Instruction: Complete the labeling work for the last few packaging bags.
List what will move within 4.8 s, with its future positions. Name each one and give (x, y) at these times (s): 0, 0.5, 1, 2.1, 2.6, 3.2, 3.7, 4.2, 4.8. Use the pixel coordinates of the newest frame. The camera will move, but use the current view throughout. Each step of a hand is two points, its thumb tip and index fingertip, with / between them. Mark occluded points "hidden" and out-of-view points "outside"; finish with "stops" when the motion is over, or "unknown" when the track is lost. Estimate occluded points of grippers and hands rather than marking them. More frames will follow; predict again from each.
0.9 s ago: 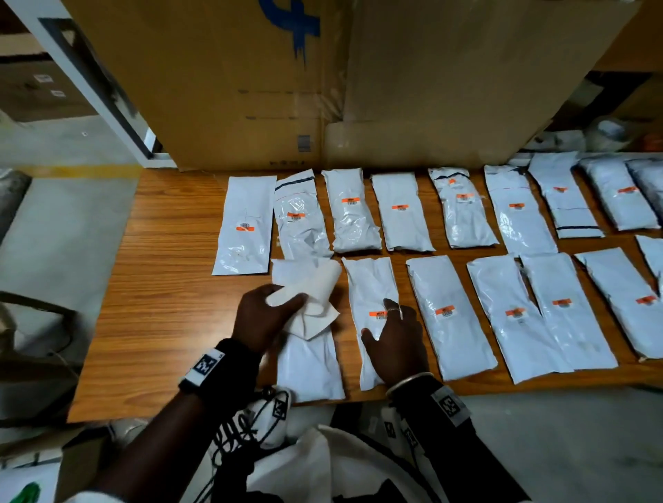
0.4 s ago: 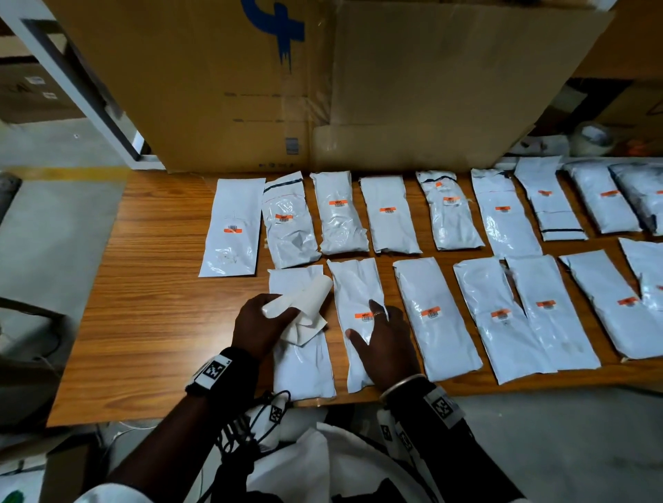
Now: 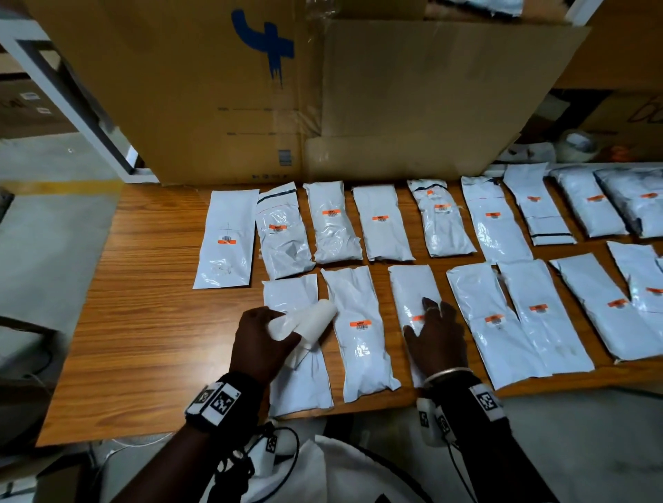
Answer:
white label backing paper: (306, 326) (301, 337) (286, 338) (221, 334) (249, 362) (270, 342) (420, 365) (493, 343) (549, 345)
flat white packaging bag with orange label: (298, 361) (298, 361) (293, 358) (242, 352) (240, 343) (242, 354) (249, 349) stops
crinkled white packaging bag with orange label: (359, 330) (359, 330) (352, 328) (330, 331) (329, 334) (346, 329) stops
smooth white packaging bag with orange label: (420, 316) (404, 326) (407, 326) (399, 327) (399, 327) (386, 326) (423, 320) stops
left hand: (296, 338)/(280, 317) (292, 352)/(276, 329) (275, 347)/(261, 336) (215, 331)/(202, 322) (239, 367)/(232, 345) (266, 346)/(261, 328) (415, 359)/(398, 341) (484, 339)/(475, 320) (550, 344)/(521, 346)
right hand: (407, 327)/(427, 301) (400, 338)/(412, 308) (342, 337)/(364, 306) (319, 337)/(337, 309) (324, 330)/(346, 309) (399, 332)/(415, 315) (479, 338)/(486, 311) (534, 338)/(543, 314) (578, 330)/(572, 330)

